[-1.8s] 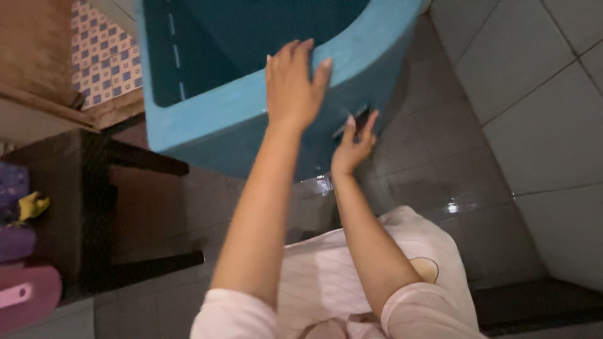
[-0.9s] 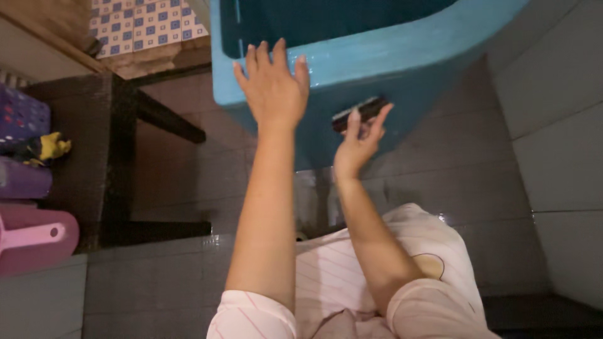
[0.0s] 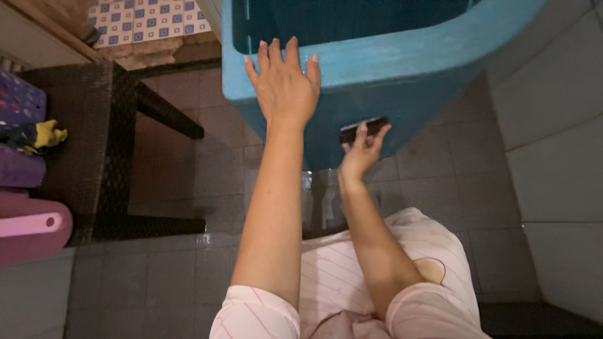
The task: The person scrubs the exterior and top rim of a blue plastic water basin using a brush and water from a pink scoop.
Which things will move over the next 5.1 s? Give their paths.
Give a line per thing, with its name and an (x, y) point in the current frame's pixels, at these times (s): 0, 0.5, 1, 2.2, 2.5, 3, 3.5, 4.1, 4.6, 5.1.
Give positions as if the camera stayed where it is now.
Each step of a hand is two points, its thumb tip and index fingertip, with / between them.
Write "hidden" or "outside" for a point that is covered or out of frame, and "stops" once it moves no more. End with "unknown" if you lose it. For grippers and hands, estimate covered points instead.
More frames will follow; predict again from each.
brown wooden scrub brush: (364, 130) (341, 135) (357, 126) (332, 119) (328, 142) (335, 123) (344, 101) (298, 111) (284, 133) (280, 131)
left hand: (313, 59)/(292, 39) (312, 57)/(290, 36) (315, 58)/(294, 39) (315, 58)/(293, 38) (315, 57)/(293, 37) (315, 54)/(292, 33) (247, 128)/(235, 118) (253, 129)/(251, 127) (249, 129)/(250, 127) (248, 128)/(250, 126)
right hand: (363, 126)/(389, 123) (335, 138)/(362, 123) (356, 129)/(384, 124) (320, 134)/(333, 112) (318, 157)/(316, 135) (327, 136)/(332, 117) (335, 114)/(340, 97) (301, 122)/(287, 110) (292, 144)/(276, 131) (289, 139)/(269, 130)

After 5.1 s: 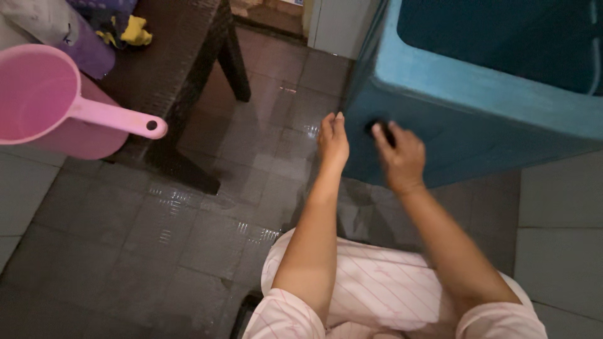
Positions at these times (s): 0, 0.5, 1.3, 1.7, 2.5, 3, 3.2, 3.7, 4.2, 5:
blue plastic water basin: (481, 77) (481, 77) (481, 77) (507, 68) (540, 83) (548, 114) (544, 115) (541, 122) (546, 117) (561, 135)
brown wooden scrub brush: (382, 133) (364, 135) (398, 101) (560, 82) (594, 110) outside outside outside (575, 162) outside
left hand: (340, 115)/(332, 114) (338, 112)/(332, 111) (340, 110)/(329, 106) (464, 129)/(444, 88) (494, 103)/(462, 59) (438, 74)/(420, 35) (451, 74)/(422, 38) (509, 119)/(499, 79) (499, 123)/(499, 85) (514, 183)/(479, 134)
right hand: (382, 143)/(374, 127) (372, 145)/(353, 131) (395, 116)/(399, 95) (549, 91)/(575, 65) (581, 119)/outside outside outside (590, 174)/outside (559, 168)/(597, 140) outside

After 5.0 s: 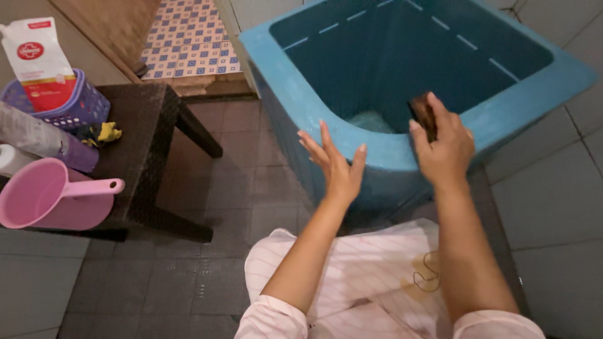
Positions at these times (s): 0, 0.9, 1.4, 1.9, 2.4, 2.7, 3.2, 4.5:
blue plastic water basin: (400, 99) (381, 83) (377, 86) (385, 84) (371, 83) (367, 84) (383, 88) (377, 89)
brown wooden scrub brush: (424, 116) (347, 82) (432, 94) (382, 104) (460, 96) (500, 89) (390, 99) (442, 88)
left hand: (365, 147)/(320, 124) (304, 99)/(288, 80) (349, 100)/(331, 82) (345, 103)/(338, 97) (333, 103)/(324, 98) (331, 104)/(322, 99) (354, 98)/(341, 78) (452, 103)/(436, 74)
right hand: (414, 123)/(433, 94) (339, 88)/(351, 64) (424, 100)/(444, 97) (374, 115)/(385, 94) (448, 106)/(467, 89) (489, 92)/(513, 81) (379, 111)/(397, 88) (381, 215)/(386, 212)

